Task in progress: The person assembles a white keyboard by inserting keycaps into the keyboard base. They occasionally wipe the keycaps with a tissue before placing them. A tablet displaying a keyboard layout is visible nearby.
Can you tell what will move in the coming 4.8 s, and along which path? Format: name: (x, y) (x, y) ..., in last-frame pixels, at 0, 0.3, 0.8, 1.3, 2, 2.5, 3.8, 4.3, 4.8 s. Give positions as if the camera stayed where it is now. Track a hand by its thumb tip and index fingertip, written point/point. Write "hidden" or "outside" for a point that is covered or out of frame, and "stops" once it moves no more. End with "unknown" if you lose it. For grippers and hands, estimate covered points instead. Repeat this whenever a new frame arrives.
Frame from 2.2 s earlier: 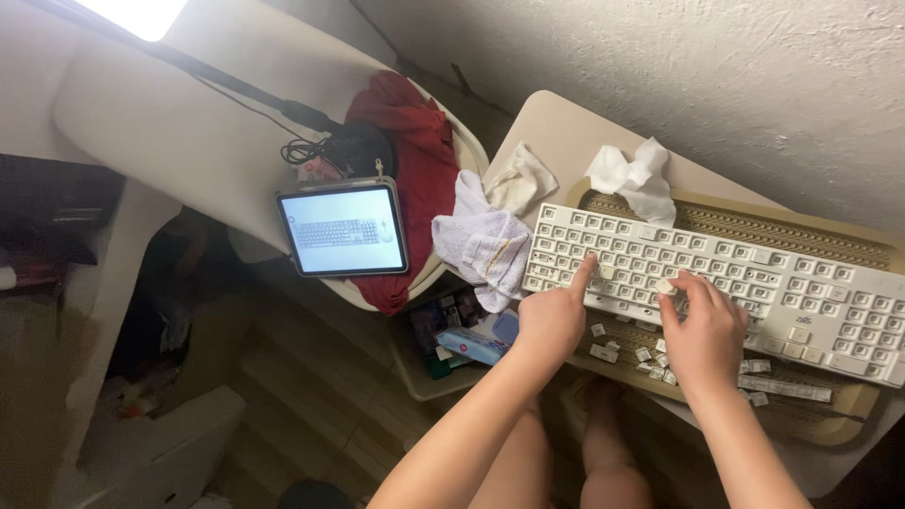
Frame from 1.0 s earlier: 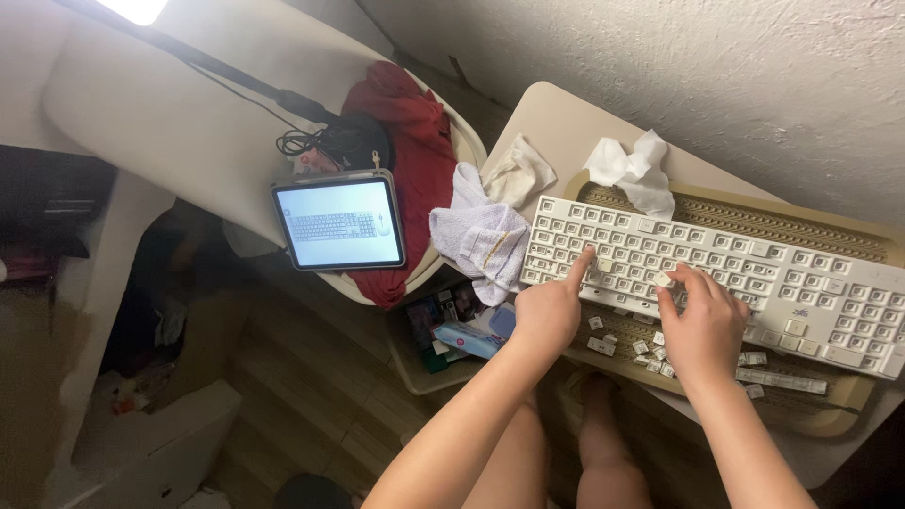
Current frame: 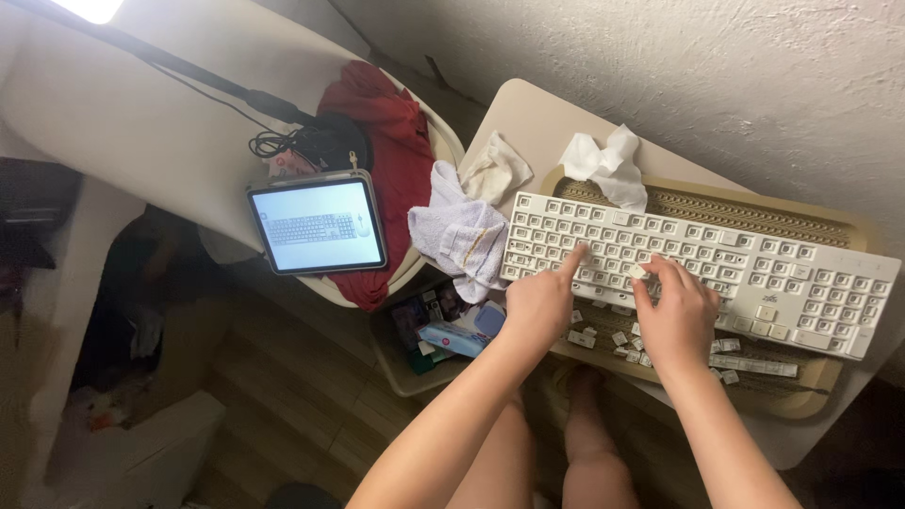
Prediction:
white keycap: (638, 271) (637, 270) (615, 251) (614, 251) (615, 252) (616, 252) (601, 247) stops
white keycap: hidden hidden hidden hidden hidden hidden hidden (619, 342) (633, 327)
left hand: (556, 296)/(577, 242) (564, 300)/(592, 245) (599, 270)/(612, 245) (602, 261)/(600, 250) (599, 264)/(592, 254) (593, 259)/(600, 254) (616, 336)/(620, 319) (621, 358)/(624, 336) (628, 326)/(635, 322)
right hand: (635, 280)/(647, 269) (635, 281)/(647, 269) (617, 266)/(621, 256) (614, 266)/(618, 254) (610, 260)/(619, 248) (608, 255)/(622, 254) (675, 374)/(673, 364) (685, 387)/(681, 379) (697, 380)/(693, 370)

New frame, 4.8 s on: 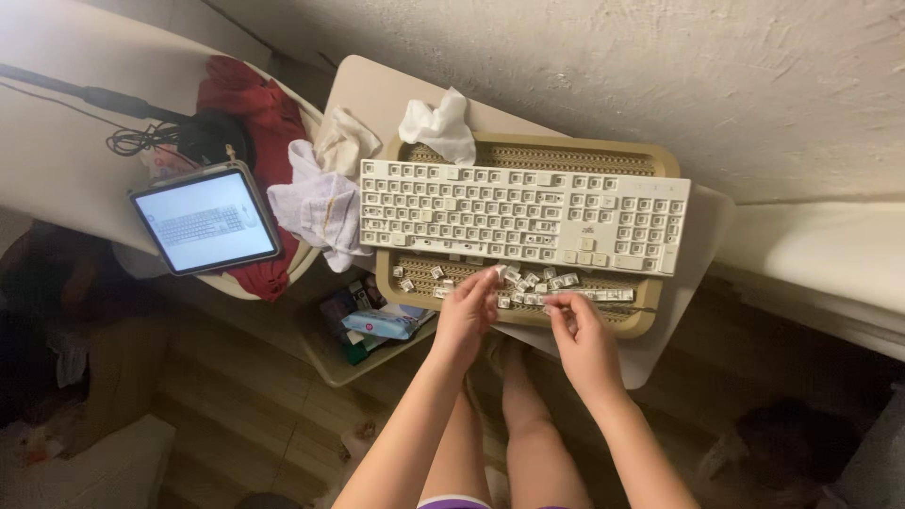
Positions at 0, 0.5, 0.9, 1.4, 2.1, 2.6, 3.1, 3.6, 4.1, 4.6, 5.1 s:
white tissue: (440, 127) (440, 127) (440, 127) (440, 127) (438, 119) (458, 123) (398, 209) (436, 237) (430, 231) (416, 224) (400, 195)
white keycap: (496, 273) (461, 266) (435, 253) (409, 225) (403, 221) (399, 214) (403, 219) (434, 218) (422, 225) (411, 222) (406, 200)
left hand: (491, 273)/(500, 269) (450, 264)/(470, 282) (430, 256)/(444, 262) (406, 236)/(428, 232) (384, 215)/(419, 213) (382, 202)/(413, 201) (397, 209)/(420, 212) (426, 216)/(438, 229) (413, 235)/(433, 233) (404, 222)/(422, 229) (395, 199)/(416, 206)
right hand: (553, 311)/(551, 303) (458, 276)/(458, 253) (433, 257)/(420, 235) (407, 234)/(398, 211) (447, 144)/(455, 112) (454, 166)/(455, 129) (415, 222)/(417, 211) (426, 231)/(433, 212) (426, 233)/(426, 226) (410, 226)/(412, 220) (392, 201)/(395, 197)

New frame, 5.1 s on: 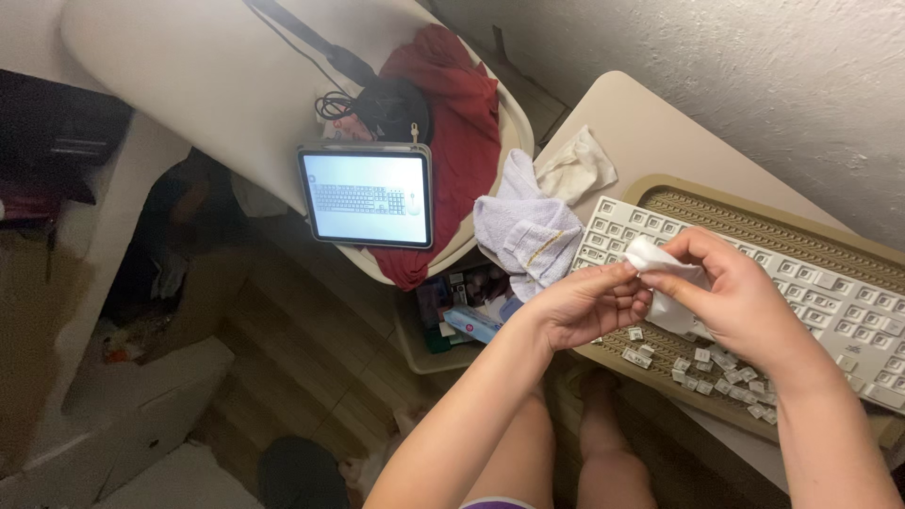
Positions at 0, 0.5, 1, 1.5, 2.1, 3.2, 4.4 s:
white tissue: (665, 276) (657, 283) (641, 285) (606, 287) (658, 306) (652, 183) (693, 194)
white keycap: (639, 269) (645, 268) (616, 271) (575, 284) (618, 293) (561, 244) (519, 267)
left hand: (629, 265)/(644, 277) (628, 264)/(642, 273) (596, 264)/(620, 274) (600, 282)/(617, 279) (627, 288)/(641, 298) (546, 242)/(565, 242) (521, 254)/(536, 258)
right hand: (652, 279)/(651, 273) (660, 257)/(656, 257) (669, 266)/(639, 253) (613, 297)/(608, 275) (650, 306)/(662, 300) (648, 204)/(650, 185) (527, 265)/(532, 246)

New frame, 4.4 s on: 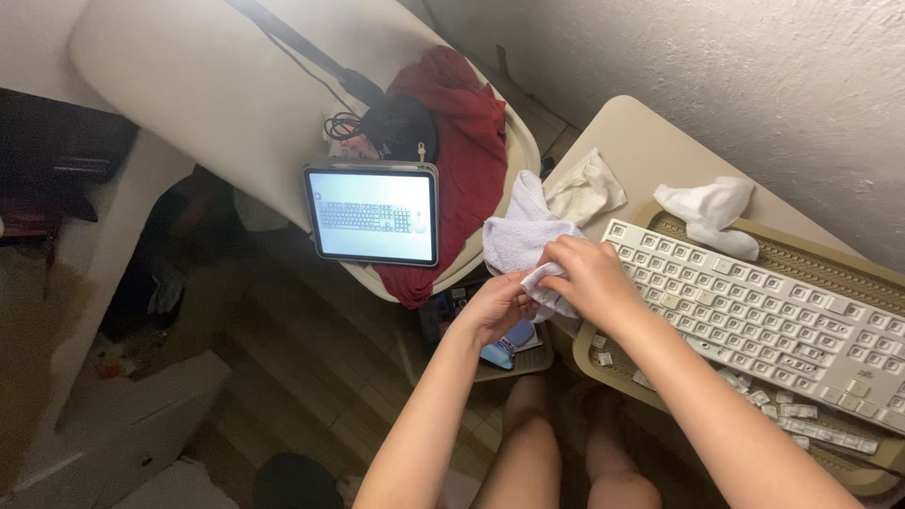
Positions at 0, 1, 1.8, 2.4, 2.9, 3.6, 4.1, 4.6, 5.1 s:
white keycap: (532, 283) (536, 284) (538, 283) (535, 281) (544, 279) (574, 283) (756, 374) (840, 403) (803, 365)
left hand: (534, 270)/(548, 274) (537, 268)/(553, 273) (536, 272)/(546, 281) (541, 271)/(548, 278) (548, 266)/(556, 274) (554, 282)/(583, 291) (724, 361)/(733, 373) (822, 418)/(837, 392) (794, 373)/(798, 355)
right hand: (543, 283)/(547, 263) (554, 278)/(561, 264) (555, 280)/(557, 267) (559, 274)/(558, 268) (567, 270)/(561, 259) (610, 309)/(623, 271) (777, 394)/(799, 377) (836, 420)/(855, 402) (823, 393)/(833, 390)

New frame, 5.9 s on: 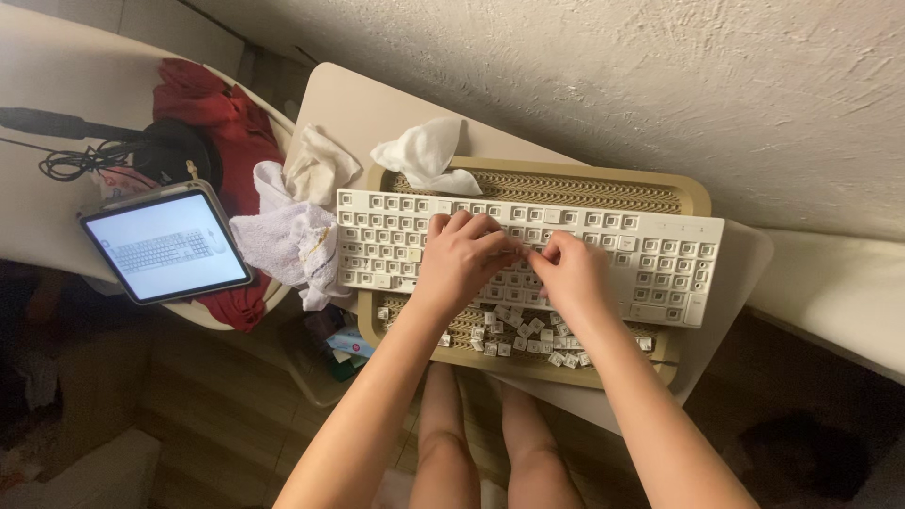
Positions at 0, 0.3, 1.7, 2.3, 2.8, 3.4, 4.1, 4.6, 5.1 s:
white keycap: hidden hidden hidden (569, 347) (547, 328) (549, 327) (430, 301) (333, 280) (328, 268)
left hand: (515, 261)/(512, 250) (513, 259)/(515, 249) (511, 289)/(523, 241) (487, 335)/(501, 306) (458, 374)/(465, 346) (432, 365)/(438, 337) (414, 342)/(404, 306) (340, 292)/(331, 272) (332, 279)/(322, 259)
right hand: (528, 254)/(544, 267) (526, 251)/(542, 265) (588, 313)/(597, 332) (566, 352)/(577, 347) (537, 332)/(560, 332) (537, 329)/(560, 326) (445, 301)/(446, 298) (417, 240)/(427, 230) (430, 184)/(441, 182)

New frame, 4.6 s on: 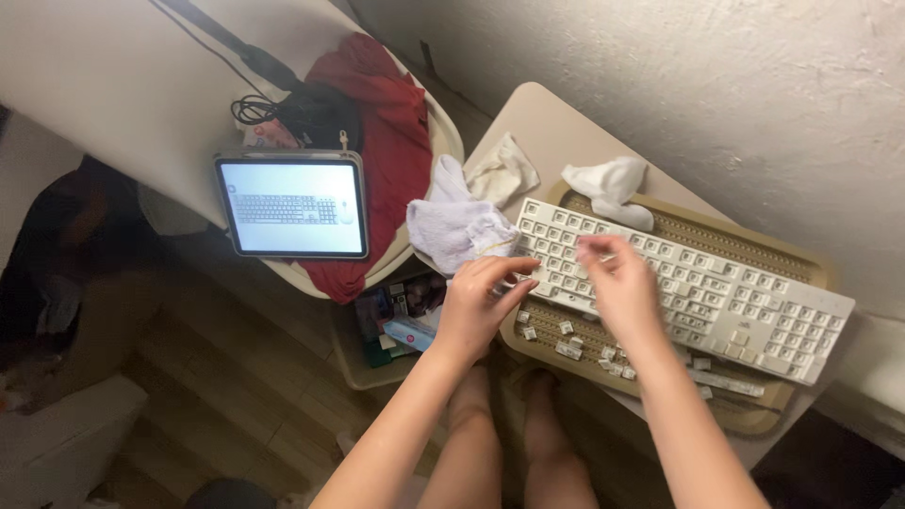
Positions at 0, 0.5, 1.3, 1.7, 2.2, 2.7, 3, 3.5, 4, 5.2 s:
white tissue: (609, 188) (601, 182) (598, 288) (653, 373) (650, 363) (624, 352) (649, 352) (692, 349) (648, 369) (652, 360)
white keycap: (532, 271) (532, 259) (619, 294) (679, 365) (692, 357) (684, 346) (694, 349) (680, 344) (692, 377) (706, 365)
left hand: (534, 285)/(534, 264) (532, 270)/(530, 249) (608, 321)/(616, 285) (665, 387)/(687, 347) (674, 379)/(695, 343) (675, 368)/(698, 333) (687, 371)/(693, 332) (677, 373)/(694, 326) (668, 398)/(710, 368) (681, 386)/(715, 355)
right hand: (583, 255)/(585, 247) (598, 207)/(605, 208) (626, 282)/(620, 274) (669, 327)/(640, 325) (656, 313)/(636, 320) (665, 302)/(644, 312) (670, 307)/(656, 314) (730, 330)/(698, 334) (688, 339)/(660, 336) (704, 318)/(653, 319)

